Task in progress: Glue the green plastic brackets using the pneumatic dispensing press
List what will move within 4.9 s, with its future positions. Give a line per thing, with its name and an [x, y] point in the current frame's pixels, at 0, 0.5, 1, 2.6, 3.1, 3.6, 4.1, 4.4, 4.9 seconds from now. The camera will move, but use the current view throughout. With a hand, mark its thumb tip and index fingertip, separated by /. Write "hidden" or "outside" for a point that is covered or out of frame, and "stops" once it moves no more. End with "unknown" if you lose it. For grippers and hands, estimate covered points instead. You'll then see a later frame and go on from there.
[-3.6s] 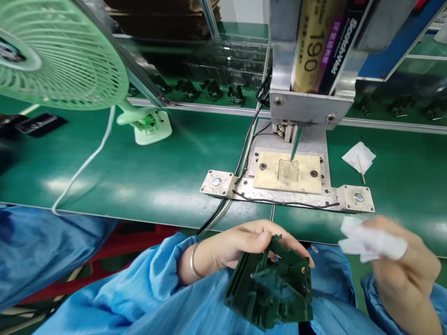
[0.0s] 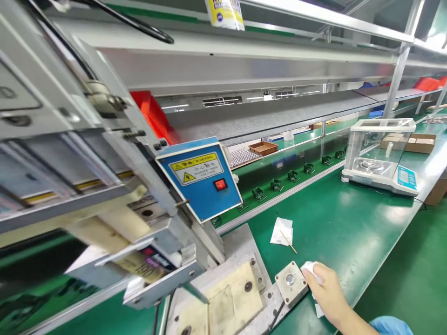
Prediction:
green plastic bracket: hidden outside [218, 313] [222, 311] stops
crumpled white wipe: [313, 279] [306, 273] [307, 277] hidden hidden [314, 266] [305, 273] stops
right hand: [306, 266]/[314, 286] [297, 264]/[306, 277] [298, 268]/[312, 286] unknown

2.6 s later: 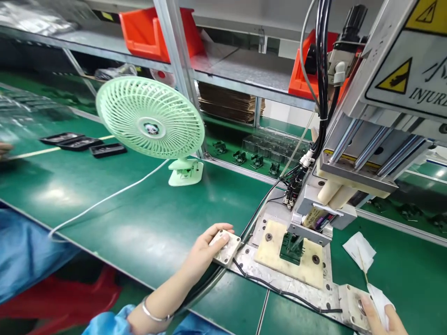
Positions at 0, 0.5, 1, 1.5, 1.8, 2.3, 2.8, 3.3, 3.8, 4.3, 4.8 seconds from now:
green plastic bracket: [291, 248] [291, 248] [291, 248] [291, 248] [291, 248] [291, 248] [291, 248] [292, 248] [295, 247] [284, 313] outside
crumpled white wipe: hidden hidden [376, 312] [373, 310] [373, 311] [376, 312] [374, 313] [374, 310] [375, 311] [381, 316] outside
left hand: [230, 233]/[230, 228] [230, 237]/[232, 228] [230, 233]/[230, 229] [230, 231]/[227, 226] [231, 231]/[228, 226] [233, 233]/[229, 227] [257, 239]/[252, 219] [293, 255]/[285, 245] [301, 252]/[295, 233] [299, 292]/[283, 297] outside

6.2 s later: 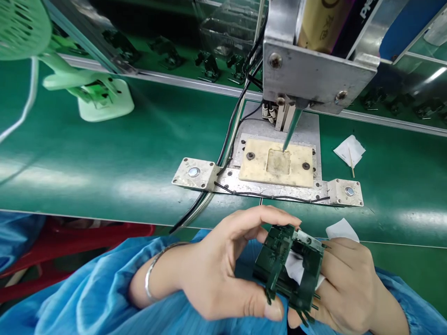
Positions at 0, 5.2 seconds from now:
green plastic bracket: [290, 270] [222, 137]
crumpled white wipe: [318, 256] [350, 217]
left hand: [283, 332]/[299, 225] [232, 135]/[224, 136]
right hand: [300, 308]/[313, 293] [356, 208]/[348, 221]

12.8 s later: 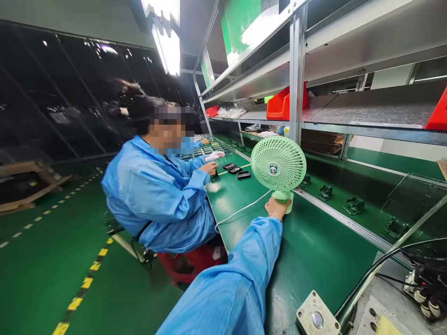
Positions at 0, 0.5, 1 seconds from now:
light green desk fan: [278, 171] [278, 171] [292, 170]
left hand: [287, 198]/[282, 197] [293, 220]/[287, 212] outside/[397, 321]

